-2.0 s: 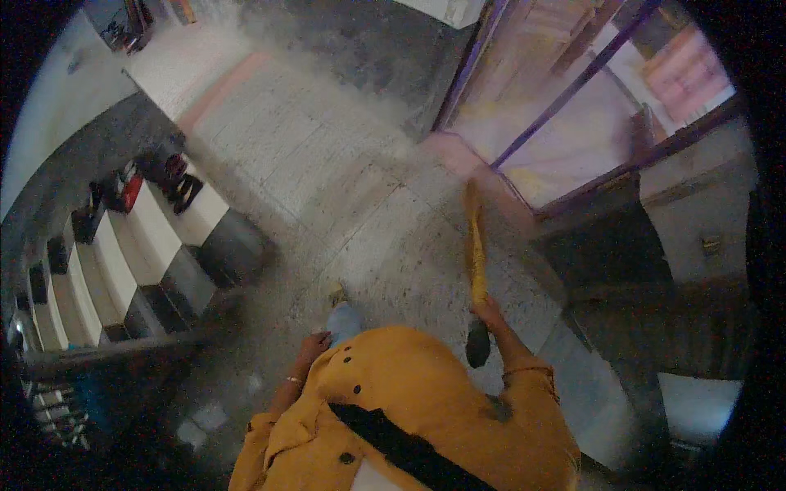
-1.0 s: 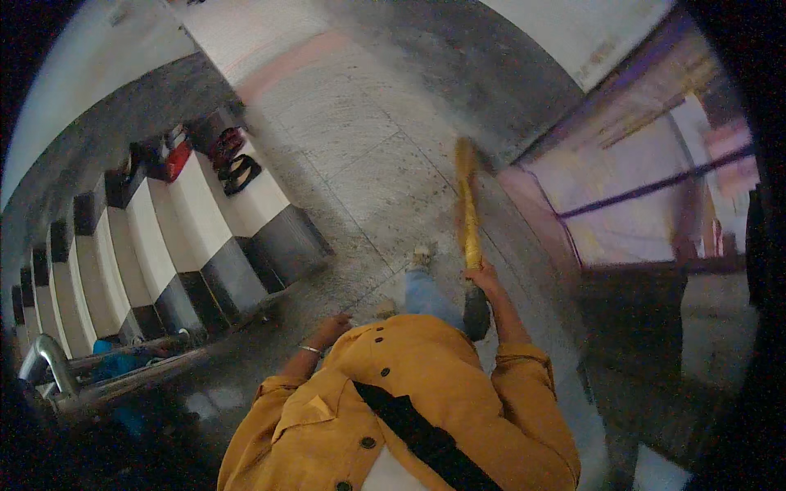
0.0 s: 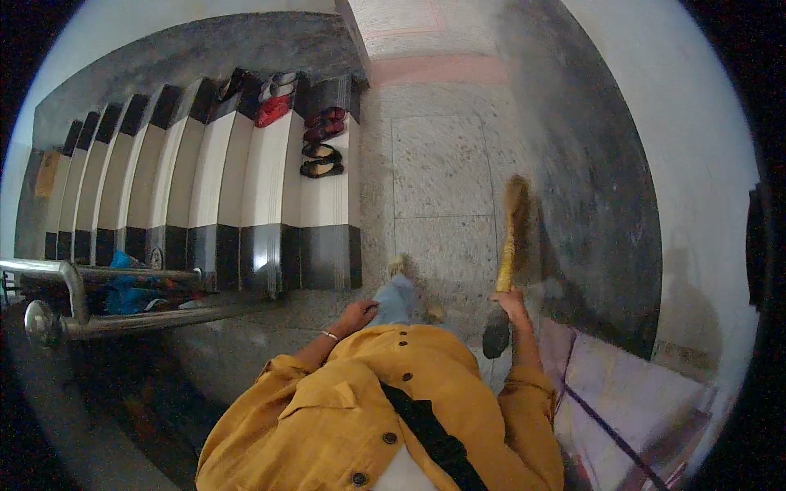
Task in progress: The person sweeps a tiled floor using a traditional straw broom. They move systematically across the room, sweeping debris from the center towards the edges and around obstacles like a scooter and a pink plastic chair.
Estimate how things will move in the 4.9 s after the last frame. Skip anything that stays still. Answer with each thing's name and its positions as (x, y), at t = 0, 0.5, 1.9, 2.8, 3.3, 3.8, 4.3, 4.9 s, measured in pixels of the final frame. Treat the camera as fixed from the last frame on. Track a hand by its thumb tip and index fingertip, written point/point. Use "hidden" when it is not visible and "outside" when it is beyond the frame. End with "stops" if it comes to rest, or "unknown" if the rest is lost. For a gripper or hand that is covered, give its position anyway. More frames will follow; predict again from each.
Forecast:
straw broom with yellow-wrapped handle: (508, 259) (514, 193) (503, 76) (476, 24) (479, 2) outside outside outside
left hand: (375, 312)/(376, 306) (375, 238)/(378, 235) (412, 136)/(413, 135) (403, 82)/(404, 83) (421, 46)/(421, 47) (412, 35)/(412, 38) (396, 20)/(397, 23) (399, 11)/(398, 13)
right hand: (494, 297)/(500, 289) (502, 230)/(506, 223) (501, 94)/(503, 93) (474, 32)/(478, 35) (485, 11)/(486, 13) outside outside outside

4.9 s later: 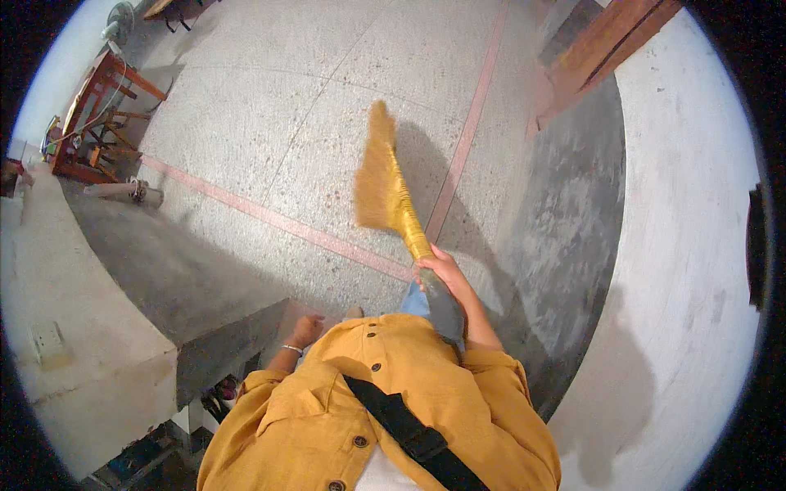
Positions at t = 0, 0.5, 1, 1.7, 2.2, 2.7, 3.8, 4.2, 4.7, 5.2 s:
straw broom with yellow-wrapped handle: (408, 221) (513, 202) (504, 165) (399, 109) (455, 74) (513, 97) (518, 66) (445, 22) (519, 38) (536, 44)
left hand: (323, 327)/(325, 320) (370, 288)/(371, 284) (370, 246)/(372, 244) (341, 221)/(343, 219) (359, 183)/(361, 181) (409, 145)/(409, 144) (394, 88)/(395, 91) (386, 84)/(389, 87) (405, 78)/(407, 82) (451, 53)/(450, 54)
right hand: (420, 260)/(419, 244) (494, 233)/(501, 229) (510, 199)/(509, 195) (394, 132)/(398, 132) (461, 97)/(461, 93) (499, 111)/(501, 114) (504, 74)/(508, 80) (456, 33)/(452, 36) (515, 48)/(520, 51) (540, 54)/(540, 56)

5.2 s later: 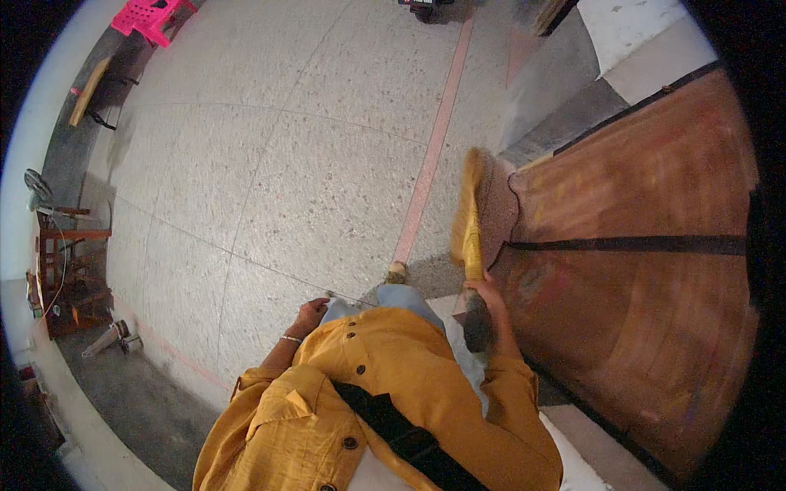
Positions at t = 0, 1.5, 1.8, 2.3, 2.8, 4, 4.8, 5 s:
straw broom with yellow-wrapped handle: (473, 244) (468, 194) (455, 208) (371, 209) (478, 203) (454, 125) (449, 80) (412, 72)
left hand: (325, 308)/(327, 301) (337, 320)/(339, 314) (338, 325)/(340, 319) (335, 324)/(336, 318) (336, 316)/(335, 311) (310, 228)/(314, 232) (366, 183)/(366, 181) (368, 191)/(367, 189)
right hand: (467, 283)/(472, 271) (467, 236)/(471, 221) (453, 237)/(455, 236) (401, 237)/(396, 228) (478, 238)/(481, 226) (455, 147)/(456, 145) (443, 104)/(445, 101) (430, 94)/(428, 90)

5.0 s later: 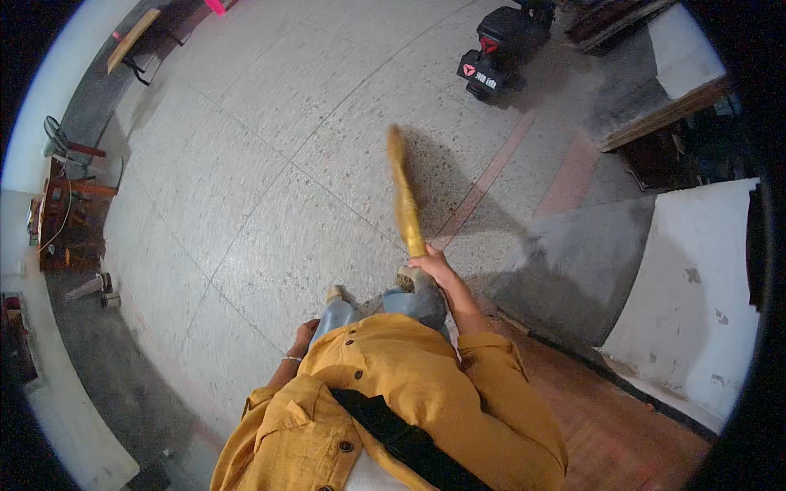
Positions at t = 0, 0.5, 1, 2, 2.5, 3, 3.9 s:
straw broom with yellow-wrapped handle: (409, 221) (462, 229) (366, 231) (505, 197) (499, 170) (525, 166) (427, 117)
left hand: (321, 325)/(322, 320) (326, 319)/(328, 313) (299, 325)/(302, 319) (325, 280)/(327, 273) (352, 237)/(353, 232) (350, 244)/(352, 240) (347, 253)/(348, 250)
right hand: (413, 262)/(417, 249) (459, 269)/(461, 258) (373, 273)/(377, 257) (485, 216)/(487, 218) (502, 219)/(516, 197) (505, 188)/(511, 193) (449, 154)/(447, 137)

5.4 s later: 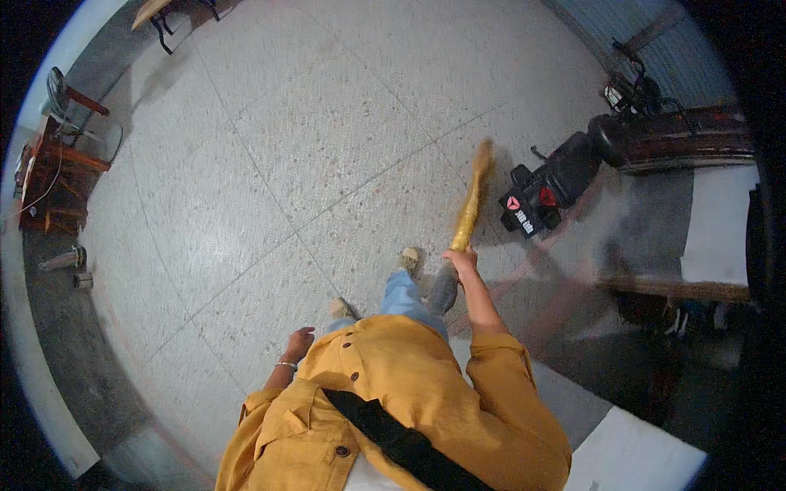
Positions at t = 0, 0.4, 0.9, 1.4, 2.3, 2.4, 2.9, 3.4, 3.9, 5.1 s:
straw broom with yellow-wrapped handle: (465, 225) (456, 194) (500, 170) (474, 138) (516, 119) (528, 123) (519, 126) (421, 78) (512, 91) (527, 86)
left hand: (312, 335)/(314, 329) (339, 300)/(340, 295) (355, 254)/(356, 252) (337, 199)/(341, 202) (369, 161)/(373, 160) (377, 161)/(380, 161) (369, 186)/(370, 184) (379, 182)/(379, 180) (398, 161)/(398, 160) (411, 83)/(410, 87)
right hand: (444, 252)/(456, 243) (447, 219)/(449, 215) (490, 198)/(492, 191) (468, 158)/(467, 159) (516, 144)/(514, 145) (524, 146)/(523, 146) (502, 137)/(505, 142) (433, 100)/(432, 95) (514, 110)/(511, 109) (516, 89)/(516, 92)

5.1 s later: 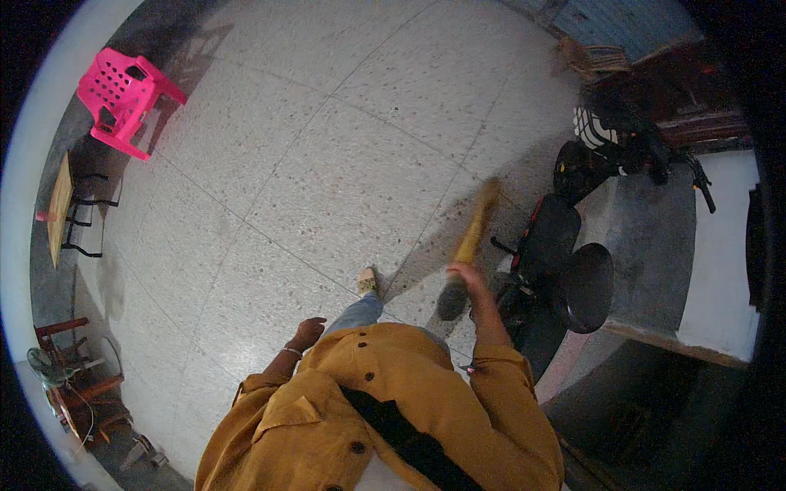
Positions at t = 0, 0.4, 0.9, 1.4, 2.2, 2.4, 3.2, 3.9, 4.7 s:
straw broom with yellow-wrapped handle: (468, 245) (407, 198) (522, 194) (485, 180) (493, 158) (518, 167) (425, 140) (504, 174) (539, 169)
left hand: (321, 331)/(323, 331) (316, 304)/(321, 300) (348, 271)/(352, 268) (376, 268)/(376, 263) (377, 254)/(378, 255) (384, 239)/(384, 237) (636, 131)/(622, 84) (640, 112)/(643, 94) outside
right hand: (451, 265)/(453, 266) (417, 233)/(415, 228) (504, 212)/(508, 210) (462, 191)/(465, 191) (503, 189)/(501, 181) (512, 190)/(514, 189) (448, 160)/(442, 163) (495, 186)/(491, 190) (530, 181)/(531, 183)

